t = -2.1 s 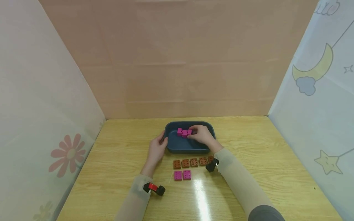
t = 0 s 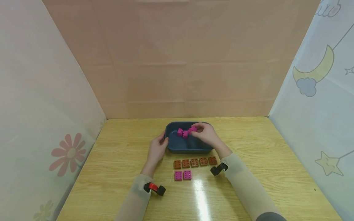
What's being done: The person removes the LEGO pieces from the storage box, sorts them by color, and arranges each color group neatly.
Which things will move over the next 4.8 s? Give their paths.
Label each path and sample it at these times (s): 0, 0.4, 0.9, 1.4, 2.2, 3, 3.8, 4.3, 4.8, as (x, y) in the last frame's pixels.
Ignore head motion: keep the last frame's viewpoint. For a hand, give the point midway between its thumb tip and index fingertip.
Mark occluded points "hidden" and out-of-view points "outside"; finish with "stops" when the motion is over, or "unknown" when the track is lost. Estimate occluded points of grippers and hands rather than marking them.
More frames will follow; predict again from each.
pink square LEGO brick: (192, 130) (193, 132) (196, 133) (198, 141) (200, 153) (199, 167) (197, 173) stops
right hand: (193, 130) (195, 133) (197, 135) (200, 143) (202, 157) (202, 171) (200, 178) stops

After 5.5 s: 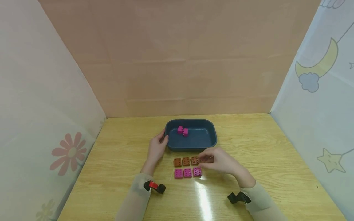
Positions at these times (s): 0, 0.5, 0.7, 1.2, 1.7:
right hand: (201, 165) (201, 161) (202, 160) (198, 150) (190, 133)

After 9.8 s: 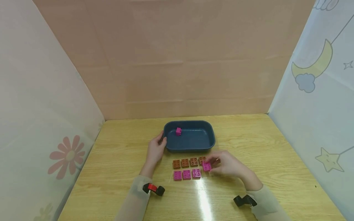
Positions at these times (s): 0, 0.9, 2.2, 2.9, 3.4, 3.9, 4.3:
right hand: (211, 170) (210, 176) (210, 175) (210, 163) (197, 146) (188, 134) (182, 132)

